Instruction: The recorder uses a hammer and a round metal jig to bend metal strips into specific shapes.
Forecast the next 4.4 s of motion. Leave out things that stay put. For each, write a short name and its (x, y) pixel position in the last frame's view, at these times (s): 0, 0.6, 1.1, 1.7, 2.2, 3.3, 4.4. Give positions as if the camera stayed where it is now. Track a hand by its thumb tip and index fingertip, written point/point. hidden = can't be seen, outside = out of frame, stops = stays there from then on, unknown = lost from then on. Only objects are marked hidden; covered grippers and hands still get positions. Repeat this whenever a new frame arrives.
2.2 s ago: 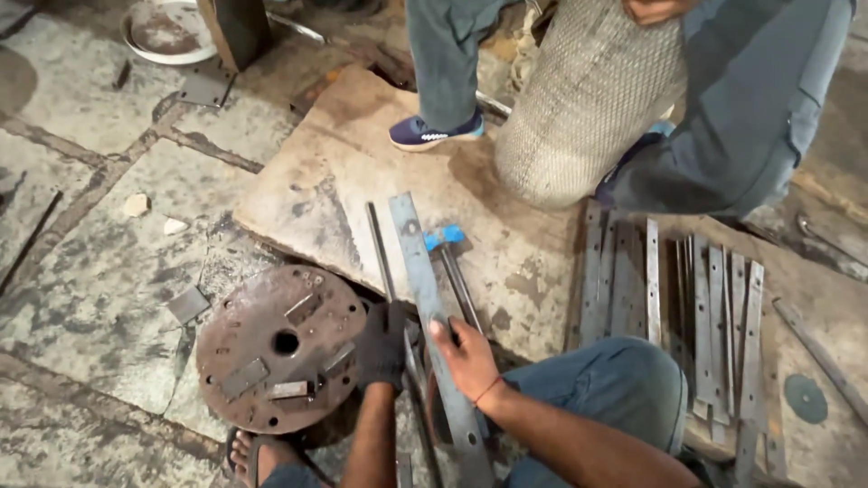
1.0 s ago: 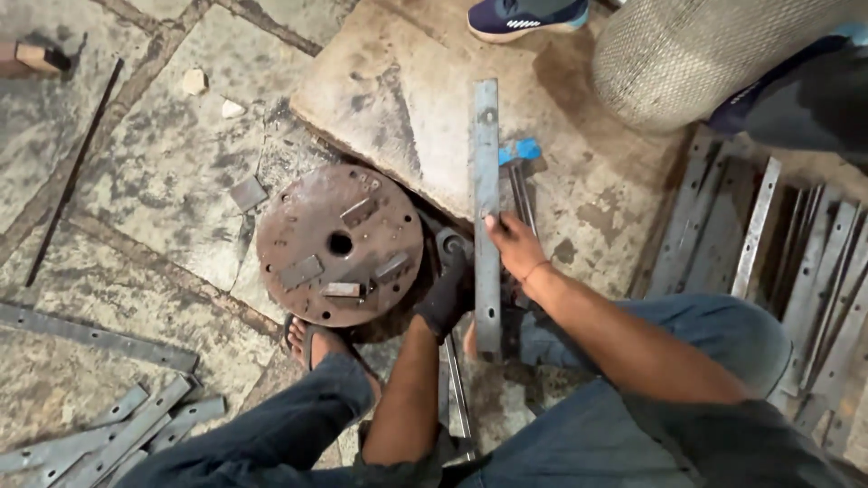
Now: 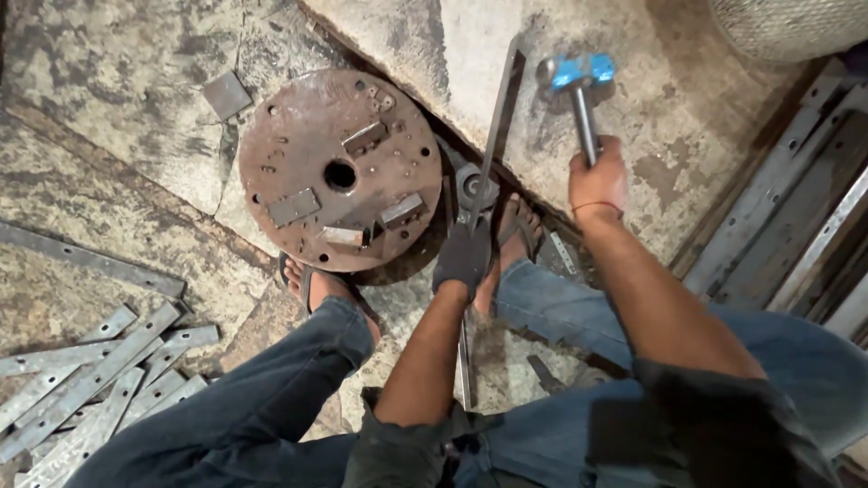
blue-headed hammer: (587, 133) (548, 79) (564, 60) (552, 78) (544, 90) (549, 71) (567, 61)
left hand: (484, 221)/(470, 230) (480, 221)/(472, 237) (482, 227)/(475, 239) (485, 233)/(478, 241) (482, 233)/(472, 244) (477, 232)/(469, 248) (479, 231)/(476, 246)
right hand: (582, 155)/(600, 144) (556, 96)/(571, 114) (564, 91)/(574, 117) (549, 91)/(565, 115) (546, 114)/(563, 138) (546, 80)/(560, 108) (564, 88)/(572, 112)

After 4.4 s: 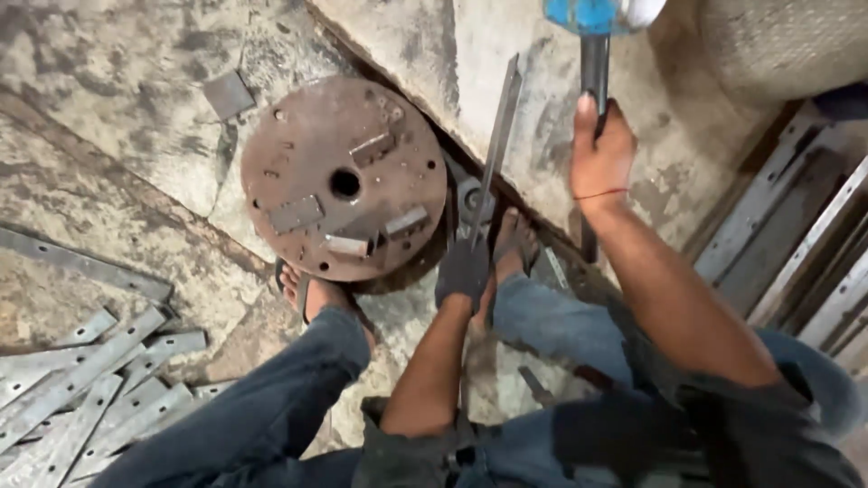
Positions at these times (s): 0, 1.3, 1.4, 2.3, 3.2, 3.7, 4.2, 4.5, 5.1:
blue-headed hammer: (594, 92) (575, 91) (561, 91) (595, 135) (614, 175) stops
flat metal strip with holes: (488, 183) (488, 193) (484, 195) (482, 185) (540, 170) (547, 179) (571, 184) (568, 196) (545, 194)
long narrow steel straightedge bar: (465, 359) (465, 359) (465, 359) (465, 359) (481, 243) (473, 218) (603, 296) (609, 345) (593, 336)
left hand: (482, 241)/(476, 255) (483, 247)/(474, 258) (481, 248)/(473, 257) (484, 222)/(495, 241) (548, 185)/(563, 163) (460, 177)/(472, 162) (507, 175)/(508, 150) (516, 156)/(520, 110) (520, 138)/(510, 93)
right hand: (578, 111)/(580, 132) (569, 97)/(571, 118) (552, 98)/(565, 121) (587, 150)/(612, 152) (541, 170)/(549, 156) (547, 194)/(539, 184) (561, 202)/(558, 189) (557, 226)/(550, 213) (540, 225)/(539, 228)

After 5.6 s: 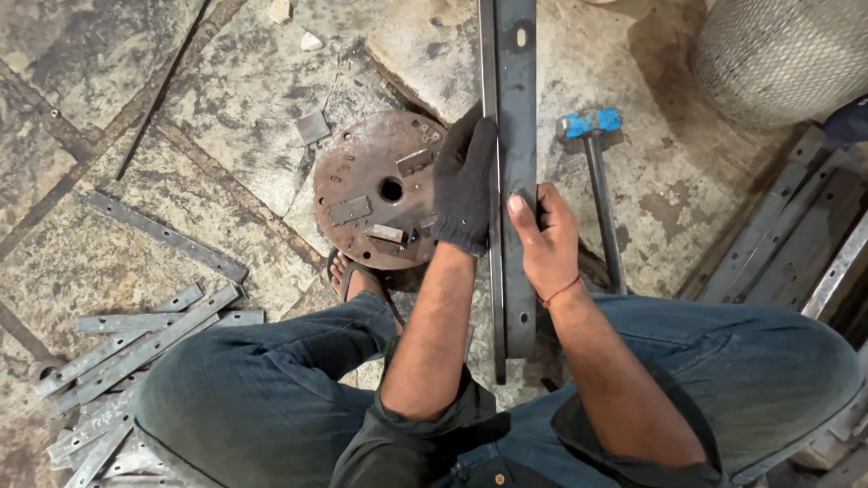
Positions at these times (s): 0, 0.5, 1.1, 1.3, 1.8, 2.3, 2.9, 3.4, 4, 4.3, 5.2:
left hand: (486, 125)/(487, 105) (477, 129)/(482, 115) (478, 130)/(482, 115) (477, 130)/(484, 115) (477, 130)/(483, 115) (477, 135)/(482, 117) (468, 129)/(474, 115) (477, 134)/(482, 121) (478, 135)/(480, 121) (475, 136)/(479, 122) (482, 133)/(490, 120)
right hand: (513, 202)/(520, 216) (516, 203)/(519, 216) (516, 203)/(520, 220) (518, 201)/(519, 219) (516, 204)/(518, 220) (517, 205)/(518, 220) (542, 194)/(523, 209) (508, 202)/(521, 178) (508, 205)/(525, 176) (507, 205)/(524, 176) (531, 197)/(531, 220)

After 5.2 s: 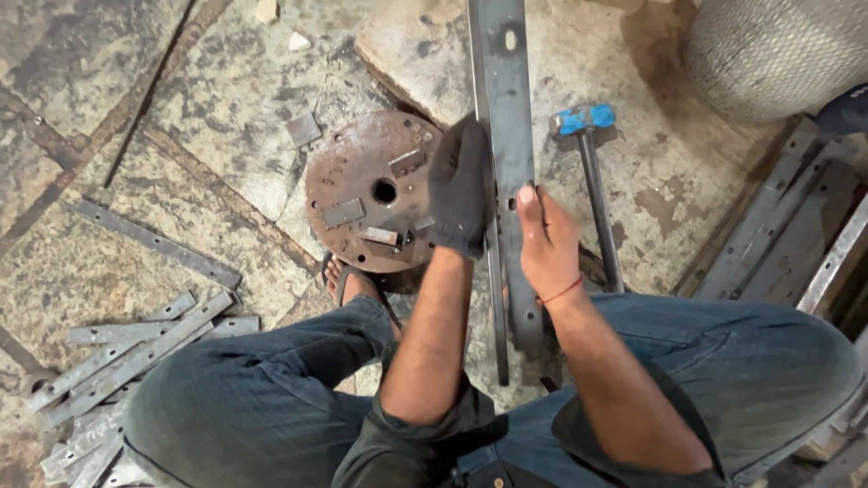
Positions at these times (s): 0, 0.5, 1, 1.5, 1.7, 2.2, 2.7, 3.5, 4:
flat metal strip with holes: (517, 190) (519, 186) (518, 182) (518, 174) (519, 181) (530, 176) stops
long narrow steel straightedge bar: (488, 176) (495, 175) (492, 168) (492, 164) (490, 167) (482, 167) (508, 177) stops
left hand: (474, 126)/(481, 112) (485, 129)/(488, 116) (484, 129)/(485, 117) (482, 130)/(487, 119) (478, 125)/(485, 113) (467, 121)/(478, 109) (499, 129)/(509, 116) (500, 134)/(507, 121) (499, 135)/(503, 122)
right hand: (526, 190)/(527, 213) (531, 185)/(523, 204) (505, 192)/(511, 183) (499, 193)/(506, 182) (495, 200)/(508, 188) (533, 185)/(530, 202) (541, 179)/(543, 213) stops

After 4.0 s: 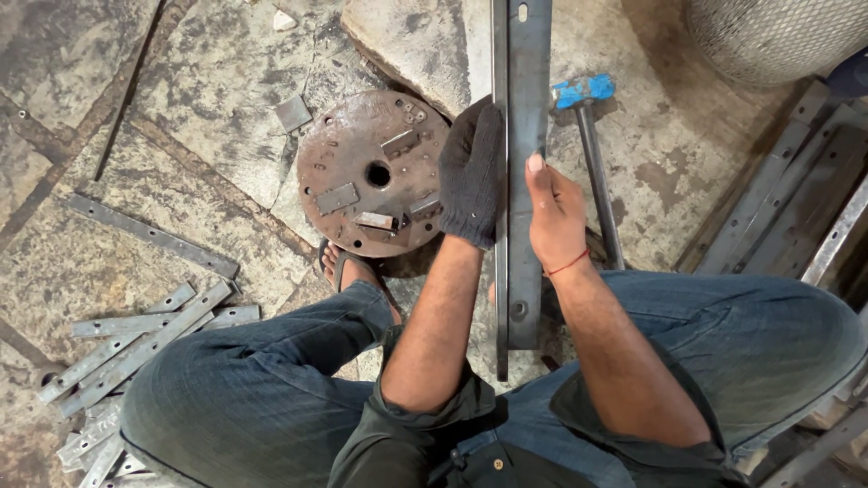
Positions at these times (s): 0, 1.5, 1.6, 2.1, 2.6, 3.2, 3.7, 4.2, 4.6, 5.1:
blue-headed hammer: (593, 157) (593, 157) (593, 157) (593, 157) (593, 157) (583, 142) (449, 177) (464, 165) (459, 160) (446, 161)
flat metal strip with holes: (526, 163) (520, 168) (519, 171) (472, 197) (447, 234) (444, 224) (453, 219) (451, 226) (445, 219) (447, 204)
long narrow steel straightedge bar: (500, 160) (478, 260) (481, 274) (477, 332) hidden hidden (451, 338) stops
left hand: (491, 115)/(495, 102) (485, 231)/(476, 229) (484, 252)/(476, 252) (478, 245)/(473, 253) (478, 259)/(472, 263) (468, 250)/(466, 256) (484, 259)/(475, 256) (473, 252)/(472, 260) (467, 239)/(471, 248) (469, 236)/(466, 244)
right hand: (534, 161)/(540, 200) (530, 169)/(538, 207) (528, 169)/(536, 207) (462, 203)/(479, 207) (449, 204)/(465, 204) (578, 158)/(595, 158) (445, 200)/(465, 196) (448, 194)/(466, 191) (450, 195)/(469, 195) (443, 192)/(463, 196)

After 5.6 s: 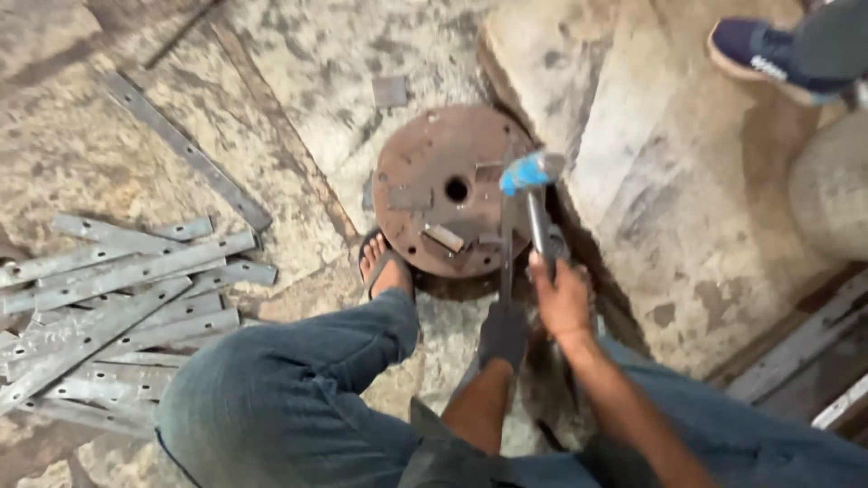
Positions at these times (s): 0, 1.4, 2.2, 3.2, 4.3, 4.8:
blue-headed hammer: (540, 233) (553, 223) (591, 239) (540, 244) (589, 222) (530, 217)
flat metal strip with holes: (507, 264) (496, 258) (500, 217) (515, 278) (498, 273) (498, 268)
left hand: (516, 305)/(508, 311) (510, 297)/(503, 303) (513, 264)/(505, 271) (522, 319)/(515, 321) (512, 318)/(504, 319) (513, 312)/(505, 309)
right hand: (531, 262)/(545, 269) (539, 256)/(554, 261) (568, 268)/(562, 274) (530, 261)/(526, 280) (570, 258)/(567, 282) (533, 236)/(533, 259)

